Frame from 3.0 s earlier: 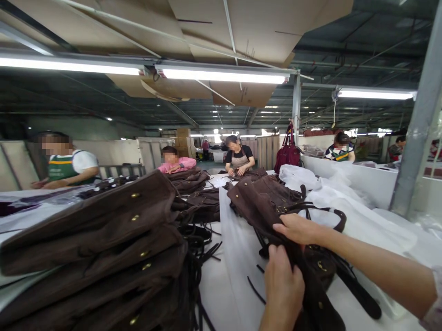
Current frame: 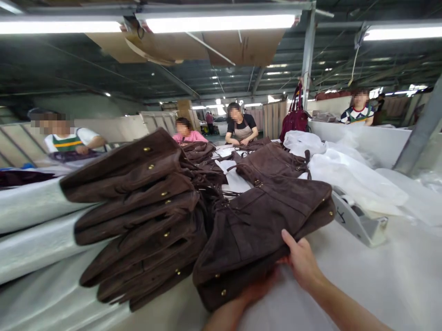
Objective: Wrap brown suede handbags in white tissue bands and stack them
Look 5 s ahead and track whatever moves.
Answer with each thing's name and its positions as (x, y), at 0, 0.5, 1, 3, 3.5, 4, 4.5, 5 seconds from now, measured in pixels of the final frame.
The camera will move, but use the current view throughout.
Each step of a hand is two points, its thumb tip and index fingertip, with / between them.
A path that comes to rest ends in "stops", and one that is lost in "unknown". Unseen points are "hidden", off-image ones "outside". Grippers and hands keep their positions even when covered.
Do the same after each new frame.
brown suede handbag: (261, 230) (270, 245) (269, 252) hidden (281, 258) (267, 234) stops
right hand: (283, 231)/(277, 230) (297, 264)/(298, 268) (296, 282)/(306, 295) unknown

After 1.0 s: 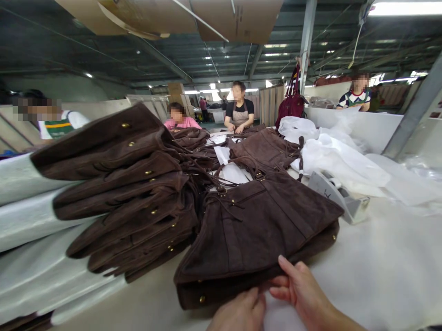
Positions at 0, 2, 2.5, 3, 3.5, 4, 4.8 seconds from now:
brown suede handbag: (257, 232) hidden (268, 236) (256, 216) stops

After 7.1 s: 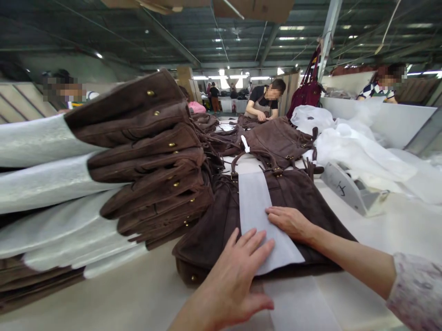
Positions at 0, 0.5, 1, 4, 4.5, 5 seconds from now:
white tissue band: (261, 221) (261, 229) (267, 208) (267, 210) (266, 210) (268, 222)
left hand: (265, 284)/(275, 243) (253, 281)/(267, 262) (263, 245)/(273, 234) (263, 248)/(273, 238) (263, 248)/(271, 238) (265, 250)/(274, 242)
right hand: (271, 223)/(267, 223) (302, 277)/(280, 247) (340, 276)/(310, 240) unknown

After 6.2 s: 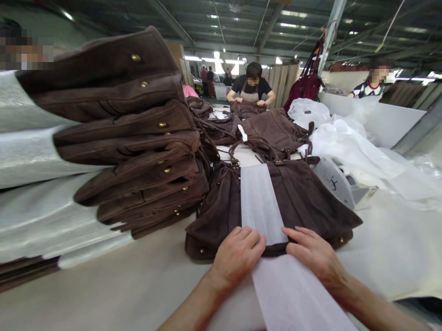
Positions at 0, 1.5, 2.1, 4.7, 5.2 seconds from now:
white tissue band: (268, 234) (278, 223) (264, 213) (261, 193) (259, 200)
piece of clear tape: hidden hidden hidden (378, 214) (265, 181)
left hand: (261, 246)/(265, 240) (259, 247)/(259, 255) (250, 234)/(252, 244) (262, 222)/(270, 206) (265, 226)/(270, 213)
right hand: (298, 252)/(288, 252) (301, 256)/(292, 252) (286, 232)/(293, 241) (371, 207)/(374, 211) (264, 182)/(266, 185)

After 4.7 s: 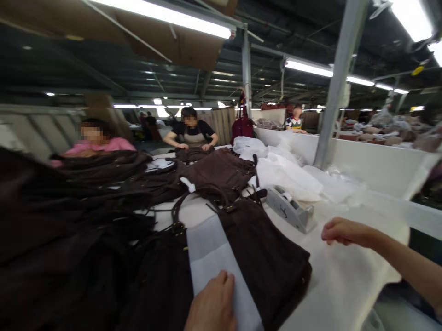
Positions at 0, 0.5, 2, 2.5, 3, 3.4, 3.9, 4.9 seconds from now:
white tissue band: (218, 267) (215, 279) (209, 261) (208, 262) (207, 262) (219, 292) stops
piece of clear tape: (326, 242) (221, 245) (219, 245) (219, 245) (219, 245) hidden hidden hidden
piece of clear tape: hidden hidden hidden (290, 195) (325, 231) (205, 266) (191, 272) (191, 275)
left hand: (223, 316)/(232, 278) (228, 322)/(233, 290) (224, 301)/(232, 277) unknown
right hand: (320, 235)/(323, 239) (220, 247)/(224, 249) (263, 194)/(264, 200) (287, 196)/(291, 200) (320, 227)/(326, 229) (220, 259)/(220, 257) (197, 261)/(199, 264) (198, 263)/(200, 248)

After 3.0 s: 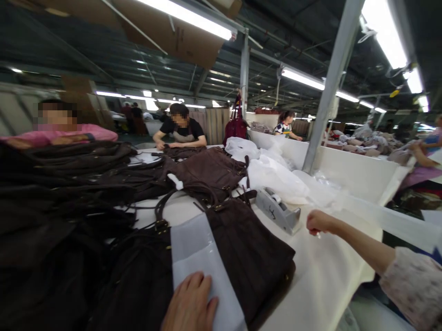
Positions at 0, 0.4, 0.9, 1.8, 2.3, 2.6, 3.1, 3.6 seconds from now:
white tissue band: (198, 262) (209, 294) (206, 290) stops
piece of clear tape: (318, 235) (198, 263) (181, 271) (181, 275) (181, 275) (181, 275) (181, 275) hidden
left hand: (213, 296)/(216, 284) (221, 312)/(222, 295) (225, 316)/(222, 288) (221, 316)/(219, 299) (221, 319)/(219, 301) (222, 317)/(219, 301) (220, 312)/(217, 303) outside
right hand: (313, 232)/(318, 234) (213, 258)/(213, 256) (187, 261)/(189, 265) (188, 264)/(191, 248) unknown

